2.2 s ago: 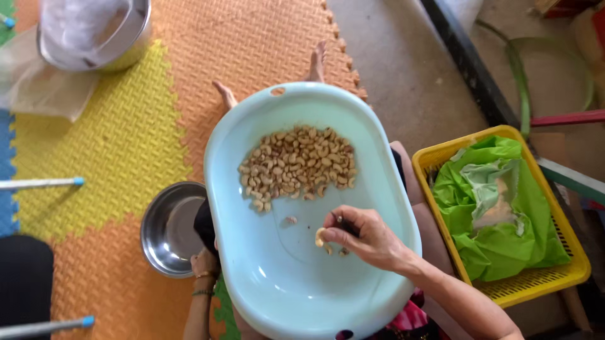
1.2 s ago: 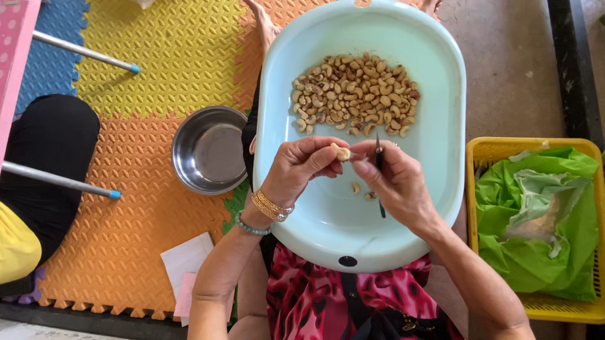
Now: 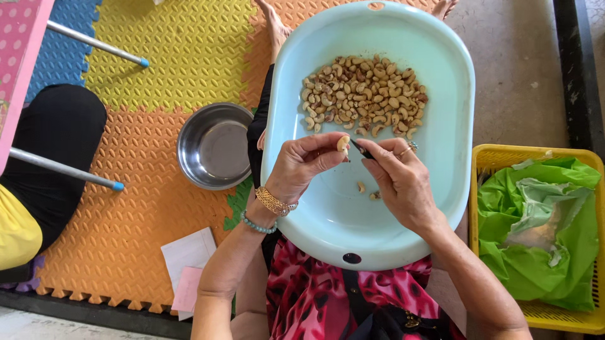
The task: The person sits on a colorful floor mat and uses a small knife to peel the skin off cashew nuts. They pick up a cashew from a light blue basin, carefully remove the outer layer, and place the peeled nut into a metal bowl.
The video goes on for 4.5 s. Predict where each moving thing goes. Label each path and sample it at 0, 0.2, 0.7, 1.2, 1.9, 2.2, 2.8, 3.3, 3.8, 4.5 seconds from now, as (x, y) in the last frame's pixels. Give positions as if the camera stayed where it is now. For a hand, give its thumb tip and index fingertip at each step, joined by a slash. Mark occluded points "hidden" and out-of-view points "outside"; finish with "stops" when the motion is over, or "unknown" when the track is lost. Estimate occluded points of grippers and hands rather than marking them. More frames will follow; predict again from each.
small black-handled knife: (366, 153) (369, 159) (385, 173) (392, 175) (391, 174) (389, 175) (394, 177) (394, 154) (395, 151) (417, 140)
cashew nut: (343, 143) (338, 142) (337, 147) (339, 150) (339, 152) (337, 152) (338, 155) (227, 136) (221, 147) (212, 162)
left hand: (342, 156)/(344, 136) (339, 154)/(342, 136) (339, 160)/(341, 141) (339, 161)/(343, 145) (339, 162)/(341, 145) (338, 162)/(340, 145) (339, 164)/(341, 148) (233, 139)/(224, 123) (319, 116)/(325, 107) (344, 98)/(353, 85)
right hand: (369, 157)/(362, 139) (366, 163)/(361, 148) (365, 166)/(357, 156) (367, 167)/(358, 157) (368, 162)/(358, 152) (366, 167)/(355, 158) (367, 167)/(356, 157) (395, 154)/(391, 142) (394, 152)/(391, 141) (398, 116)/(386, 104)

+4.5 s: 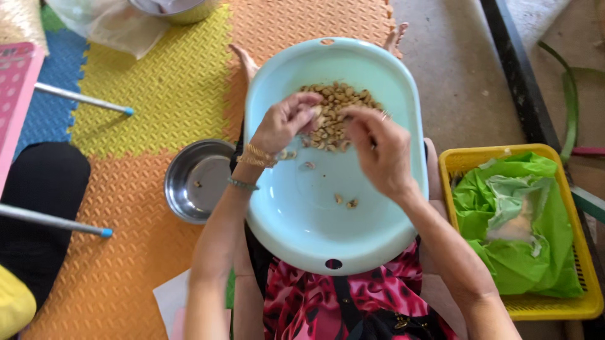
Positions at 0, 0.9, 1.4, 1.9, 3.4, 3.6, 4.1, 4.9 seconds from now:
small black-handled knife: (372, 140) (401, 145) (431, 152) (466, 147) (348, 188) (349, 188) (354, 194) (364, 191)
light blue plastic basin: (336, 156) (336, 156) (339, 136) stops
cashew nut: (316, 111) (272, 127) (247, 135) (231, 139) (307, 174) (308, 174) (310, 175) (313, 173)
left hand: (312, 112)/(319, 101) (276, 116)/(278, 97) (250, 141)/(249, 130) (240, 150)/(227, 134) (309, 186)/(309, 164) (309, 188)/(310, 166) (311, 187)/(313, 166) (317, 185)/(315, 166)
right hand: (354, 121)/(343, 112) (389, 126)/(387, 117) (422, 153)/(432, 127) (459, 136)/(451, 120) (328, 186)/(326, 176) (332, 184)/(325, 179) (331, 189)/(323, 184) (337, 184)/(331, 177)

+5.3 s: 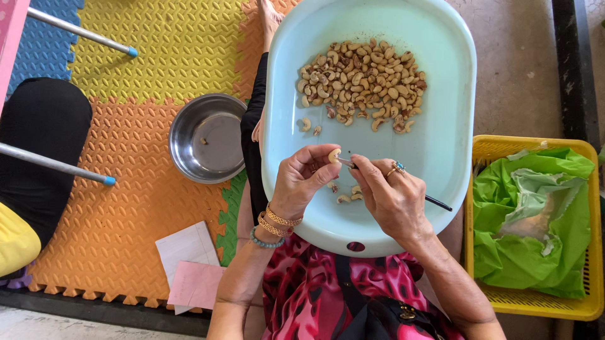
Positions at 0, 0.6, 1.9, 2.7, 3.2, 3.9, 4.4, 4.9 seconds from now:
small black-handled knife: (392, 183) (396, 181) (384, 185) (397, 183) (388, 181) (389, 183) (378, 180) (383, 186)
cashew nut: (334, 155) (339, 161) (337, 160) (337, 159) (341, 161) (334, 168) (343, 168) (333, 165)
left hand: (339, 167)/(336, 149) (343, 173)/(341, 154) (336, 171)/(339, 150) (337, 168)/(339, 151) (339, 172)/(343, 152) (327, 162)/(342, 154) (344, 180)/(343, 159) (337, 180)/(333, 157)
right hand: (360, 169)/(354, 158) (371, 166)/(365, 160) (354, 173)/(346, 168) (358, 166)/(350, 159) (359, 169)/(353, 160) (362, 168)/(354, 161) (355, 173)/(352, 164) (355, 179)/(347, 167)

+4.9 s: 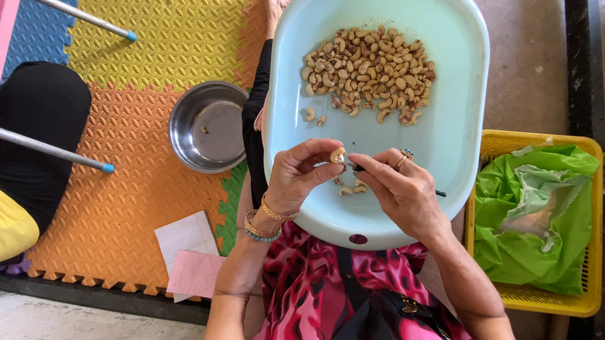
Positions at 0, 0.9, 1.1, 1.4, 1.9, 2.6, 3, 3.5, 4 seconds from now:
small black-handled knife: (389, 178) (400, 171) (397, 175) (397, 176) (401, 173) (401, 173) (397, 174) (404, 170) (400, 177)
left hand: (342, 170)/(338, 147) (341, 173)/(338, 150) (339, 170)/(337, 149) (340, 172)/(337, 148) (340, 171)/(337, 151) (339, 171)/(336, 150) (341, 169)/(338, 148) (330, 162)/(335, 147) (339, 173)/(339, 149)
right hand: (360, 169)/(353, 157) (373, 162)/(358, 153) (367, 166)/(357, 157) (364, 165)/(355, 156) (372, 161)/(358, 152) (370, 162)/(357, 154) (364, 164)/(356, 154) (377, 159)/(366, 149) (365, 169)/(356, 159)

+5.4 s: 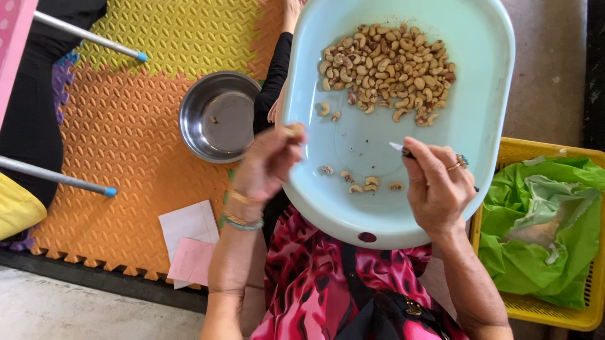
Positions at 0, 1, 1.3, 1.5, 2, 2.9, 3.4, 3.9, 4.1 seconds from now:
small black-handled knife: (423, 162) (442, 143) (455, 135) (464, 133) (465, 128) (470, 117) (474, 138) (474, 142) (471, 142)
cashew nut: (294, 130) (236, 97) stops
left hand: (284, 134)/(296, 128) (366, 190)/(405, 190) (401, 141)/(413, 142) (407, 118)/(410, 105) (379, 111)/(388, 109) (376, 130)/(375, 129) (409, 142)/(419, 140) (415, 76)/(429, 66) (354, 104)/(354, 102)
right hand: (411, 154)/(409, 142) (445, 143)/(440, 133) (454, 134)/(453, 124) (465, 133)/(461, 122) (467, 129)/(462, 117) (467, 121)/(467, 106) (486, 125)/(485, 107) (491, 123)/(484, 110) (486, 125)/(483, 110)

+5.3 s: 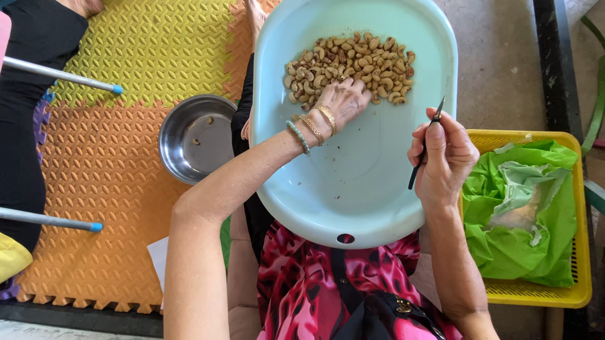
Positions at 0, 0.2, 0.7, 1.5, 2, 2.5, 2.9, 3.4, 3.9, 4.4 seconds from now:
small black-handled knife: (427, 143) (422, 144) (396, 128) (388, 144) (385, 146) (376, 136) (363, 149) (376, 148) (388, 147) (388, 155)
cashew nut: hidden (360, 90) (372, 112) (364, 126) (353, 128) (312, 127) (336, 149) (254, 117) (223, 128) (202, 136)
left hand: (354, 100)/(358, 102) (363, 87)/(362, 83) (369, 106)/(374, 98) (365, 136)/(369, 116) (351, 135)/(353, 109) (313, 134)/(310, 115) (336, 156)/(334, 134) (256, 118)/(248, 111) (234, 113)/(233, 103) (300, 118)/(300, 119)
right hand: (434, 126)/(431, 112) (428, 124)/(425, 111) (367, 128)/(384, 106) (369, 133)/(366, 131) (366, 134)/(363, 132) (365, 140)/(360, 129) (346, 150)/(344, 142) (358, 148)/(355, 140) (374, 149)/(369, 142) (382, 140)/(367, 137)

